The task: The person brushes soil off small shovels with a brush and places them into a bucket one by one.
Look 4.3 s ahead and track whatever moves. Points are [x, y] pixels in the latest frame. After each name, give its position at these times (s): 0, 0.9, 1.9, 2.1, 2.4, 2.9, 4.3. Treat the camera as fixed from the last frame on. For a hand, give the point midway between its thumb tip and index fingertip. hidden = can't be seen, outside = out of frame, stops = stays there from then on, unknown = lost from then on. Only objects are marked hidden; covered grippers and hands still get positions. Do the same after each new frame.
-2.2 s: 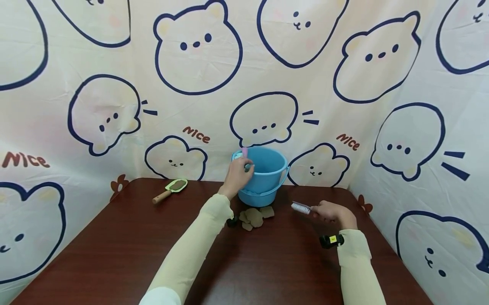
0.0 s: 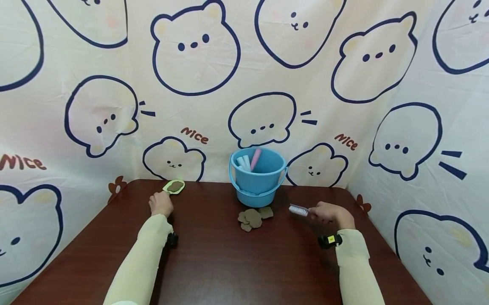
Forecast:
pink scrubbing brush with white bristles: [305, 213] [303, 213] [284, 214] [277, 212] [260, 199] [240, 207] [260, 209]
green shovel with wooden handle: [170, 190] [177, 194] [214, 205] [220, 206] [227, 206] [224, 208] [229, 210]
left hand: [163, 203] [167, 200] [201, 211] [207, 212] [215, 213] stops
right hand: [306, 216] [304, 216] [287, 216] [281, 215] [263, 207] [241, 217] [258, 218]

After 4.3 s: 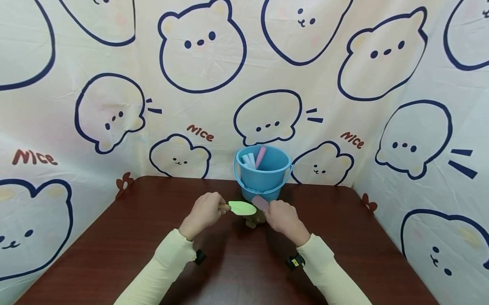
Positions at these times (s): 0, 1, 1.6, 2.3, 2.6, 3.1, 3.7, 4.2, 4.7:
pink scrubbing brush with white bristles: [264, 207] [254, 206] [246, 208] [257, 209] [261, 208] [266, 207] [249, 204] [251, 206] [259, 204]
right hand: [263, 215] [255, 215] [247, 219] [256, 219] [260, 218] [265, 216] [250, 217] [251, 218] [258, 217]

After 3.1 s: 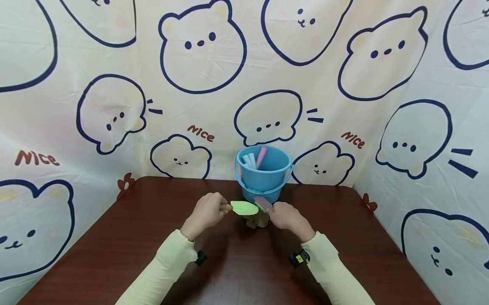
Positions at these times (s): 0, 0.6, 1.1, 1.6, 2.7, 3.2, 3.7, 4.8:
pink scrubbing brush with white bristles: [267, 207] [250, 204] [251, 206] [260, 204] [247, 204] [250, 204] [258, 203] [268, 207]
right hand: [266, 216] [250, 217] [251, 218] [259, 217] [247, 216] [250, 216] [257, 215] [270, 215]

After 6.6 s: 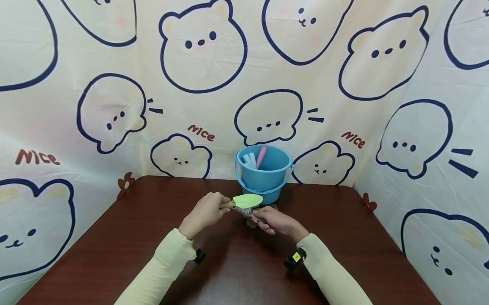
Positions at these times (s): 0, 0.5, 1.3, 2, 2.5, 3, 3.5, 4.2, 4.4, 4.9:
pink scrubbing brush with white bristles: [249, 213] [252, 212] [264, 205] [264, 203] [248, 212] [248, 211] [253, 210] [262, 204] [264, 202] [266, 197]
green shovel with wooden handle: [238, 202] [238, 201] [234, 197] [232, 195] [236, 196] [236, 198] [235, 198] [231, 195] stops
left hand: [226, 210] [226, 207] [222, 203] [221, 200] [225, 202] [225, 202] [223, 202] [219, 200] stops
right hand: [249, 219] [253, 217] [262, 209] [262, 208] [250, 218] [249, 216] [251, 216] [259, 208] [261, 207] [265, 204]

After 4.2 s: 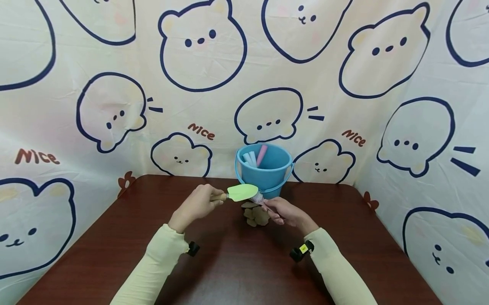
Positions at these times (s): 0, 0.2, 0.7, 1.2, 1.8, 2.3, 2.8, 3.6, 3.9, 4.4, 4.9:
pink scrubbing brush with white bristles: [262, 203] [264, 201] [266, 196] [259, 206] [247, 210] [253, 207] [258, 204] [263, 195] [264, 193] [268, 194] [284, 199]
green shovel with wooden handle: [231, 194] [231, 193] [230, 193] [233, 194] [238, 195] [237, 193] [234, 192] [228, 191] [226, 190] [222, 190] [227, 186]
left hand: [219, 199] [218, 199] [217, 198] [221, 197] [226, 200] [225, 200] [222, 197] [215, 195] [212, 194] [209, 193] [213, 190]
right hand: [259, 207] [261, 206] [265, 202] [255, 210] [246, 214] [250, 210] [254, 208] [262, 202] [263, 200] [269, 201] [285, 205]

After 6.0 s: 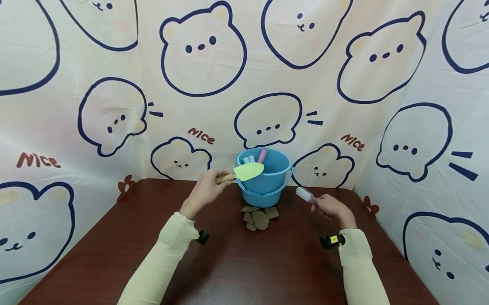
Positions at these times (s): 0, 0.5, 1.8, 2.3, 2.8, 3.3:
green shovel with wooden handle: [238, 175] [244, 165] hidden hidden hidden hidden
left hand: [226, 179] [234, 170] [250, 164] stops
right hand: [308, 206] [312, 205] [308, 205] [306, 212] [303, 215] unknown

